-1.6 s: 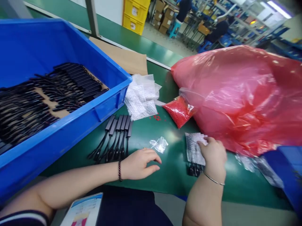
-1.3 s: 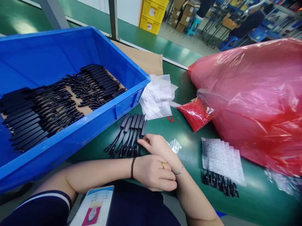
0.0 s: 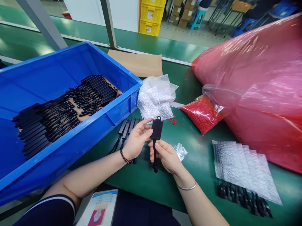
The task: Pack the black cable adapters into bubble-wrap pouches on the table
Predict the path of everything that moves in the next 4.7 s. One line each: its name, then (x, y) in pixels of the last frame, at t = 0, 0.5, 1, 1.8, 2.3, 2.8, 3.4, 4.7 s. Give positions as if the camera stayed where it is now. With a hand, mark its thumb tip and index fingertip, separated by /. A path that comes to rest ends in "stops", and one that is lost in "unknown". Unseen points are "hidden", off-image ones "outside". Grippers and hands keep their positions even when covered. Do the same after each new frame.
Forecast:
black cable adapter: (157, 131) (156, 136) (162, 142) stops
left hand: (153, 130)/(152, 119) (160, 137)/(158, 126) (164, 145)/(164, 128) (163, 145)/(164, 128) (163, 147)/(165, 130) stops
right hand: (156, 143)/(150, 145) (167, 141)/(167, 137) (170, 142)/(169, 138) (169, 142)/(170, 138) (171, 143)/(170, 139) (170, 143)/(170, 138) (171, 143)/(170, 138) (171, 142)/(173, 137)

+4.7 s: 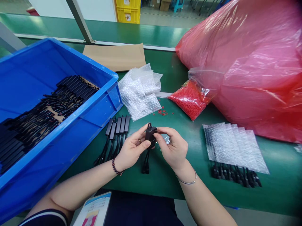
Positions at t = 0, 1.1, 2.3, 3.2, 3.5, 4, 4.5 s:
black cable adapter: (151, 136) (141, 132) (142, 136) (137, 141) (130, 129) (166, 119) (176, 118)
bubble-wrap pouch: (145, 105) (145, 105) (142, 107) (153, 122) (134, 104) (132, 107) (125, 123)
left hand: (150, 142)/(149, 124) (143, 132)/(141, 117) (145, 135)/(145, 125) (136, 135)/(145, 130) (128, 127)/(131, 118) (126, 123)/(126, 118) (133, 127)/(133, 124)
right hand: (158, 135)/(158, 130) (176, 141)/(176, 141) (156, 110)/(159, 101) (176, 116)/(173, 111) (139, 147)/(137, 141) (157, 136)/(152, 135) (168, 135)/(163, 127)

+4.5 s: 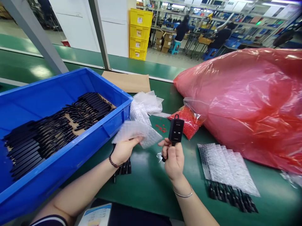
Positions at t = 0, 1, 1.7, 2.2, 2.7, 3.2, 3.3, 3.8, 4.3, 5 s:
black cable adapter: (176, 132) (138, 143) (140, 144) (184, 154) (209, 163) (202, 163) stops
bubble-wrap pouch: (137, 133) (134, 129) (138, 138) (193, 157) (209, 159) (203, 160) stops
black cable adapter: (133, 137) (133, 137) (133, 137) (133, 137) (133, 137) (133, 137) (133, 137) (146, 135) (147, 137) (147, 139)
left hand: (143, 137)/(143, 135) (144, 139)/(142, 136) (152, 154)/(149, 150) (166, 188)/(168, 173) (166, 191)/(172, 192) (163, 209)/(179, 206) (162, 205)/(177, 205) (140, 136)/(145, 130) (144, 135)/(147, 131) (147, 139)/(146, 131)
right hand: (169, 146)/(165, 140) (142, 156)/(144, 164) (145, 159)/(146, 164) (197, 165)/(196, 162) (211, 155)/(216, 156) (129, 154)/(132, 155) (128, 152)/(132, 153) (149, 154)/(147, 157) (149, 151)/(145, 153) (145, 158)/(147, 157)

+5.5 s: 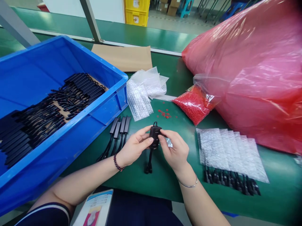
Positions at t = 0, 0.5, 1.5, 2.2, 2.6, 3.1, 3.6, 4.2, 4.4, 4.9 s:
left hand: (154, 139)/(156, 126) (156, 144)/(158, 128) (157, 153)/(158, 130) (153, 149)/(157, 130) (157, 147)/(159, 130) (158, 146)/(161, 130) (157, 148)/(162, 130) (159, 155)/(158, 128) stops
right hand: (161, 139)/(160, 132) (164, 138)/(162, 135) (163, 135)/(162, 125) (165, 134)/(161, 124) (155, 141)/(163, 131) (161, 139)/(161, 133) (163, 140)/(163, 137) (166, 135)/(162, 131) (167, 131)/(160, 130) (165, 131)/(158, 128)

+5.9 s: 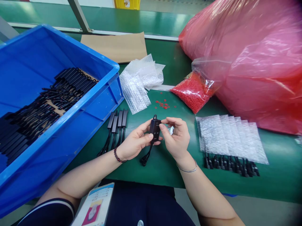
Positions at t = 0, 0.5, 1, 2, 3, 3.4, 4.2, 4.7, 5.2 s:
black cable adapter: (155, 130) (154, 128) (149, 120) (152, 123) (143, 113) (161, 104) (196, 107) (152, 119) (139, 123)
bubble-wrap pouch: (137, 97) (137, 97) (137, 97) (137, 97) (141, 99) (133, 98) (116, 103) (110, 109) (120, 101)
left hand: (155, 136)/(157, 119) (155, 134)/(154, 118) (145, 125)/(144, 113) (146, 127)/(147, 117) (137, 121)/(141, 112) (126, 120)/(132, 107) (127, 113)/(124, 114) (120, 114)/(121, 113) (121, 114)/(122, 105)
right hand: (162, 126)/(167, 119) (165, 127)/(168, 127) (176, 133)/(181, 130) (168, 135)/(170, 128) (154, 117)/(155, 118) (162, 123)/(153, 125) (173, 125)/(165, 119) (152, 138)/(149, 142) (145, 137)/(145, 144)

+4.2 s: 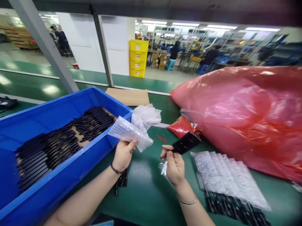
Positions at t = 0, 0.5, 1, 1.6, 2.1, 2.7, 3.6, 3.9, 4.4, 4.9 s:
black cable adapter: (186, 143) (153, 150) (141, 154) (136, 153) (130, 148) (135, 147) (177, 163) (194, 169) stops
bubble-wrap pouch: (131, 133) (127, 137) (134, 132) (131, 139) (130, 144) (137, 147) (190, 167) (193, 166) stops
black cable adapter: (128, 148) (128, 148) (128, 148) (128, 148) (128, 148) (128, 148) (128, 148) (128, 148) (152, 139) (143, 146)
left hand: (137, 140)/(134, 142) (134, 140)/(132, 140) (134, 140)/(134, 135) (127, 147)/(133, 135) (139, 146)/(138, 146) (143, 152)/(143, 150) (166, 214)/(171, 214) (163, 214)/(161, 219) (136, 153)/(132, 138) (143, 145)/(141, 136)
right hand: (168, 153)/(162, 148) (154, 163)/(151, 168) (147, 163)/(147, 171) (143, 167)/(141, 173) (140, 168)/(140, 170) (152, 166)/(153, 163) (184, 154)/(188, 156) (126, 164)/(130, 165) (149, 156)/(149, 156) (144, 156)/(140, 160)

